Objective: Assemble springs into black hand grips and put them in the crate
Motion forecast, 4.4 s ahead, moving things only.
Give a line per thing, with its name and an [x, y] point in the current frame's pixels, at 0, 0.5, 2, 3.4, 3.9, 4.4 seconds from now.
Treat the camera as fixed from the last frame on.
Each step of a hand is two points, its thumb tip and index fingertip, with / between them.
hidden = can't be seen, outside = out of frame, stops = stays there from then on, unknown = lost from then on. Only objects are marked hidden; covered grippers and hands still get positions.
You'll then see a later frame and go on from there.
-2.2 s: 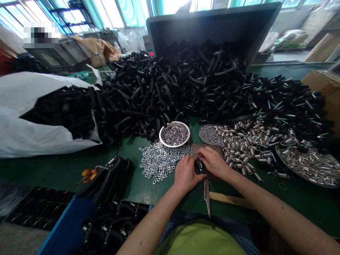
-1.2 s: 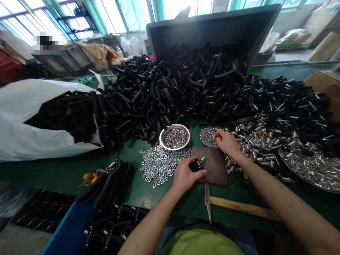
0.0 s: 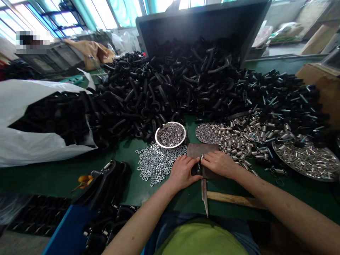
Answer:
black hand grip with spring: [197, 169] [196, 166] [206, 177] [210, 216] [202, 204] [170, 182]
hooked black grip handle: hidden hidden hidden [186, 206] [188, 195] hidden
left hand: [202, 178]/[200, 159] [202, 178]/[196, 161] [207, 183]/[205, 169] [205, 222]/[194, 203] [211, 209]/[194, 191] [177, 186]/[167, 177]
right hand: [205, 162]/[204, 163] [233, 202]/[228, 199] [209, 169]/[206, 165] [209, 193]/[210, 203] [204, 191]/[207, 202] [183, 155]/[180, 158]

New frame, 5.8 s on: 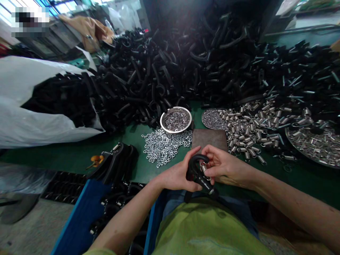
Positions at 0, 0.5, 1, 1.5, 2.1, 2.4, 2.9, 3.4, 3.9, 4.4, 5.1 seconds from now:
black hand grip with spring: [199, 177] [201, 177] [200, 169] [202, 156] [203, 151] [203, 151] [203, 151] [205, 150] [208, 151] stops
wooden-handled hammer: [226, 180] [226, 180] [226, 180] [226, 180] [226, 180] [226, 180] [226, 180] [226, 180] [227, 180] [229, 144] [227, 151]
left hand: [200, 191]/[200, 147] [206, 191]/[202, 148] [211, 175]/[194, 148] [215, 167]/[204, 142] [176, 121]/[175, 120] [175, 119]/[175, 120] [189, 134]/[188, 137] [202, 146]/[201, 148] [206, 147]/[205, 148] [206, 151]/[206, 149] [203, 155]/[201, 147]
right hand: [205, 175]/[204, 159] [204, 168]/[208, 158] [202, 159]/[205, 163] [207, 152]/[207, 153] [179, 119]/[180, 120] [177, 118]/[178, 118] [207, 132]/[208, 136] [203, 136]/[199, 134] [232, 185]/[232, 183] [236, 152]/[226, 143] [231, 158]/[222, 147]

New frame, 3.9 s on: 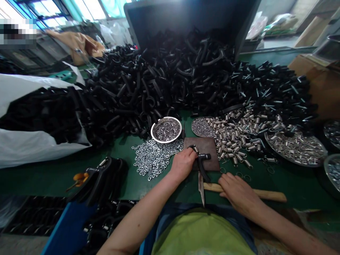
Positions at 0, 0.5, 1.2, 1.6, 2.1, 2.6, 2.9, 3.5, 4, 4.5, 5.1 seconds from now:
wooden-handled hammer: [218, 188] [216, 152] [215, 159] [232, 182] [232, 187] stops
left hand: [196, 156]/[195, 156] [196, 160]/[196, 158] [194, 163]/[191, 156] [192, 161]/[192, 154] [207, 170]/[205, 162] [203, 132]/[203, 130] [203, 129]/[203, 129] [196, 143]/[194, 145] [191, 153]/[188, 155] [202, 156]/[198, 156] [203, 157]/[199, 157]
right hand: [223, 192]/[223, 190] [222, 159]/[214, 151] [219, 165]/[210, 155] [238, 189]/[229, 176] [230, 169]/[223, 165] [209, 129]/[209, 131] [210, 125]/[209, 127] [204, 145]/[203, 146] [202, 145]/[201, 146] [201, 145]/[200, 146] [236, 191]/[234, 186]

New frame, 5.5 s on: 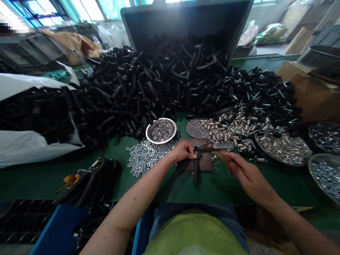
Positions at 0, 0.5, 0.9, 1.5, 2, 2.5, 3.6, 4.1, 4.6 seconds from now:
wooden-handled hammer: [222, 156] [216, 142] [213, 150] [215, 156] [216, 158] [215, 159] [219, 163] [217, 161] [222, 159]
left hand: [198, 158]/[192, 156] [197, 157]/[192, 157] [199, 158]/[194, 158] [198, 159]/[193, 157] [199, 158]/[193, 157] [199, 159]/[193, 156] [196, 156]/[193, 156] [193, 164]/[188, 154] [189, 169]/[188, 167]
right hand: [231, 163]/[222, 156] [216, 149]/[210, 139] [217, 155]/[213, 148] [221, 163]/[215, 156] [222, 164]/[216, 158] [221, 166]/[216, 158] [225, 168]/[219, 161] [225, 168]/[218, 159] [219, 166]/[210, 153]

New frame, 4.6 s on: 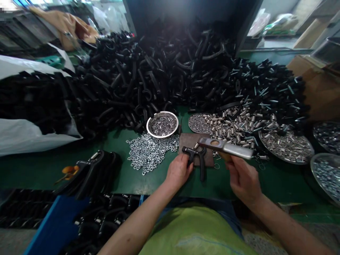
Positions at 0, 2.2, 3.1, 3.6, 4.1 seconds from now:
black hand grip with spring: [197, 156] [73, 170] [82, 189] [89, 188] [93, 182]
stack of black hand grips: [93, 174] [75, 171] [79, 176] [84, 176] [87, 173]
left hand: [191, 164]/[189, 163] [61, 176]/[83, 170] [96, 194]/[104, 179] [104, 187]/[110, 175] unknown

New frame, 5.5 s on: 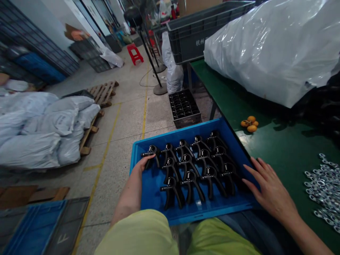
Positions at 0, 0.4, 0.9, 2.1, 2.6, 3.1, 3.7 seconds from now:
left hand: [157, 155]/[157, 157] [157, 153]/[158, 157] [154, 154]/[152, 152] [161, 157]/[161, 161] [152, 150]/[164, 153] [149, 159]/[161, 159] [169, 175]/[175, 176]

